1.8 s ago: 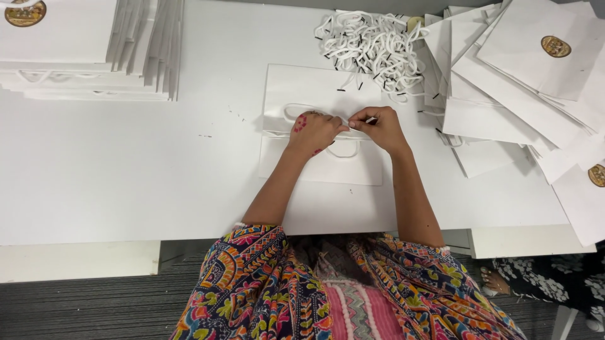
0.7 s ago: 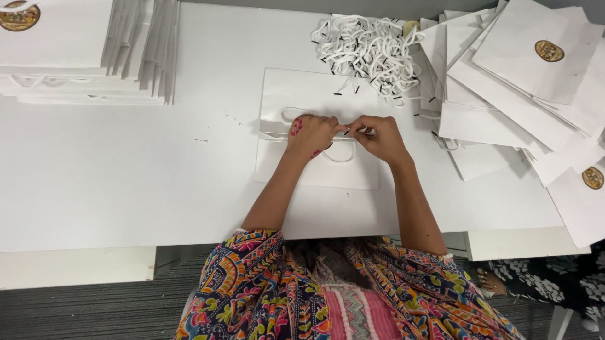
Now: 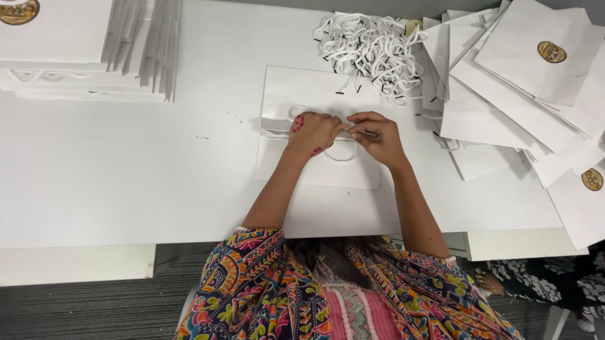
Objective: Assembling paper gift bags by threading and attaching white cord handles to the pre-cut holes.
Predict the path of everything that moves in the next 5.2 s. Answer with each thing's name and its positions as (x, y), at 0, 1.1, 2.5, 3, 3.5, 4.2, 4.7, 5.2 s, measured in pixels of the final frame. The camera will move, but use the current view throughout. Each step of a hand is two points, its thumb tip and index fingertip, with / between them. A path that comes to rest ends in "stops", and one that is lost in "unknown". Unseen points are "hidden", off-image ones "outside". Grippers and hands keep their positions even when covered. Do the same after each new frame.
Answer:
white paper gift bag with round logo: (319, 134) (327, 133) (326, 144) (331, 117) (314, 90) (60, 46) outside outside
white cord handle: (302, 107) (299, 103) (349, 115) (368, 96) hidden hidden hidden hidden
left hand: (345, 125)/(333, 128) (281, 80)/(293, 84) (289, 101)/(273, 114) (264, 85)/(270, 95) (296, 110)/(285, 102) (55, 53)/(50, 56) (147, 61)/(85, 28) (147, 42)/(101, 15)
right hand: (351, 135)/(349, 129) (356, 148)/(354, 125) (363, 128)/(400, 111) (388, 109)/(394, 106) (381, 96)/(387, 96) (370, 98)/(366, 97) (358, 96)/(358, 95) (358, 96)/(355, 96)

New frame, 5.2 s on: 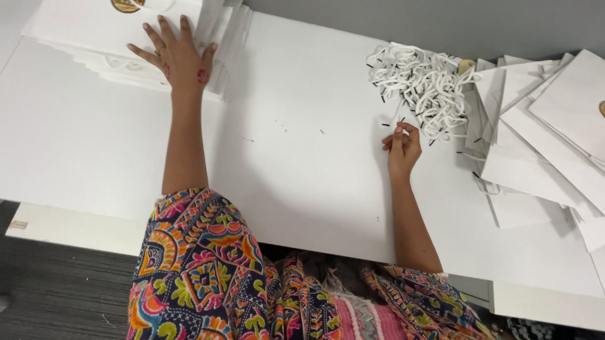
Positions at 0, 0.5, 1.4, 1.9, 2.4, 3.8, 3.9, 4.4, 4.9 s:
white paper gift bag with round logo: (118, 24) (190, 8) stops
white paper gift bag with round logo: (575, 104) (575, 104) outside outside (475, 116) (379, 173) (385, 172) (385, 169) (390, 161)
white cord handle: hidden hidden hidden hidden hidden (414, 114) (412, 116) (417, 110) (352, 162)
left hand: (219, 49)/(187, 21) (376, 134)/(374, 118) (373, 136)/(370, 131) (371, 134)/(368, 132) (320, 92)/(341, 101) (325, 130)/(322, 109) (336, 143)/(335, 122) (345, 169)/(346, 147) (350, 160)/(349, 140)
right hand: (400, 127)/(397, 126) (407, 129)/(406, 125) (563, 152)/(597, 161) (579, 156)/(598, 160) (474, 153)/(485, 143) (421, 123)/(417, 115) (410, 127)/(408, 120) (413, 117)/(412, 116) (328, 195)/(331, 197)

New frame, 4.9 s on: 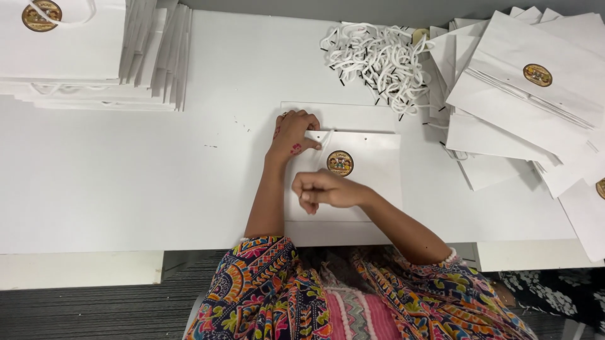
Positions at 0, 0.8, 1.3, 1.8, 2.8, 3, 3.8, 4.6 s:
white cord handle: (320, 156) (337, 188) (332, 179) (333, 179) (331, 177) (331, 177) (334, 178) (339, 177)
left hand: (319, 151)/(315, 132) (315, 147)/(313, 133) (319, 142)/(311, 128) (305, 136)/(315, 123) (311, 138)/(317, 125) (312, 137)/(317, 125) (319, 135)/(317, 127) (324, 137)/(319, 129)
right hand: (301, 193)/(304, 195) (327, 137)/(328, 135) (324, 132)/(325, 129) (322, 136)/(322, 131) (321, 132)/(326, 123) (323, 131)/(326, 123) (321, 132)/(324, 128) (325, 134)/(328, 128)

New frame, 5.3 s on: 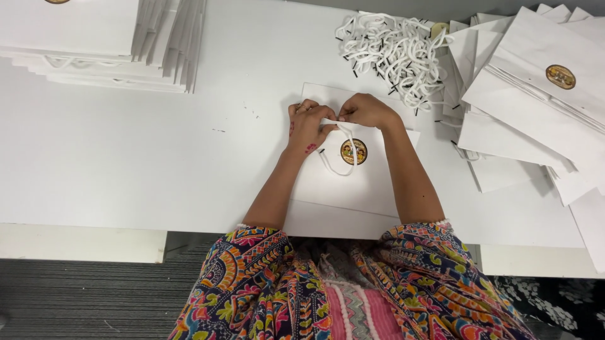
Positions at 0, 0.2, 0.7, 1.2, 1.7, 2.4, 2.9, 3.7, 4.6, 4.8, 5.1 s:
white cord handle: (352, 168) (351, 168) (350, 167) (348, 179) (376, 128) (351, 155) (346, 165) (381, 145) (370, 148) stops
left hand: (339, 129)/(333, 121) (338, 128)/(332, 119) (332, 124)/(334, 116) (331, 122)/(334, 115) (343, 128)/(342, 132) (343, 173)/(339, 160) (335, 145)/(327, 143) (363, 135)/(364, 118) (362, 131)/(363, 123) stops
right hand: (345, 121)/(344, 118) (348, 118)/(345, 117) (341, 136)/(353, 131) (343, 156)/(348, 157) (389, 121)/(388, 131) (384, 118)/(381, 122) (343, 140)/(347, 134) (406, 118)/(404, 118) (378, 132)/(380, 134) (376, 130)/(381, 133) (375, 130)/(389, 123)

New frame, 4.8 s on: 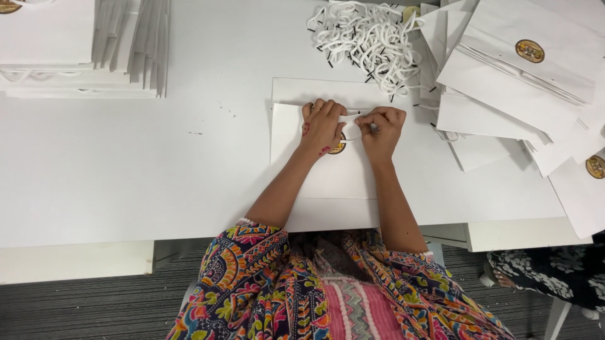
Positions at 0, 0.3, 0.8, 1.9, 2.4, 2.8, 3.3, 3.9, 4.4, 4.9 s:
white cord handle: (353, 139) (353, 138) (352, 141) (353, 145) (351, 141) (345, 141) (351, 142) (340, 154) stops
white cord handle: hidden hidden hidden hidden hidden hidden hidden hidden (405, 89) (432, 72)
left hand: (342, 123)/(343, 115) (342, 124)/(344, 117) (339, 124)/(344, 121) (340, 127)/(345, 123) (342, 127)/(346, 122) (340, 123)/(343, 115) (338, 121)/(339, 116) (339, 122)/(333, 108) (338, 140)/(340, 112) (340, 142)/(341, 113)
right hand: (357, 120)/(362, 123) (356, 121)/(368, 112) (351, 127)/(362, 117) (365, 118)/(370, 120) (369, 113)/(370, 116) (356, 137)/(354, 128) (362, 144)/(365, 148) (398, 97)/(402, 98) (415, 86)/(416, 91) (469, 67)/(477, 66)

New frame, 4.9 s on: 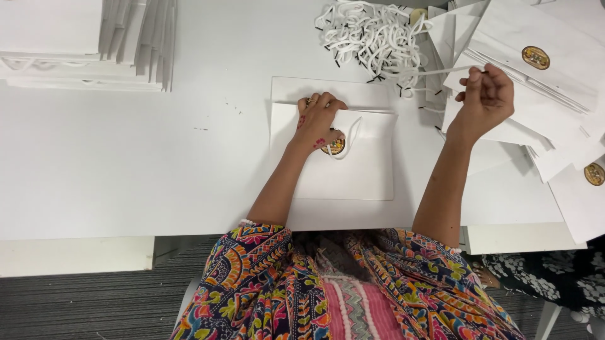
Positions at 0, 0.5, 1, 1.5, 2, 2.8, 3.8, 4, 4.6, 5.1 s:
white paper gift bag with round logo: (332, 139) (334, 137) (334, 136) (332, 128) (333, 160) (335, 121) (336, 123) (333, 125) (332, 131) (332, 129)
white cord handle: (341, 156) (341, 156) (341, 156) (343, 153) (326, 171) (341, 135) (346, 134) (345, 137) (339, 142) (332, 140)
white cord handle: (437, 73) (427, 90) (324, 156) (369, 151) (351, 171) (353, 138) (357, 134) (356, 136) (407, 116) (344, 95)
left hand: (342, 140)/(344, 111) (343, 134)/(346, 109) (341, 131)/(344, 108) (339, 122)/(341, 114) (333, 107)/(315, 102) (329, 125)/(319, 102) (330, 111)/(324, 108) (319, 90)/(308, 105) (303, 110)/(306, 107) (303, 110)/(306, 109)
right hand: (474, 68)/(482, 68) (464, 74)/(468, 77) (304, 182)/(300, 182) (369, 111)/(370, 108) (356, 132)/(353, 129) (366, 127)/(364, 127) (366, 111)/(368, 111) (365, 111)/(367, 111) (464, 65)/(471, 58) (325, 86)/(322, 81)

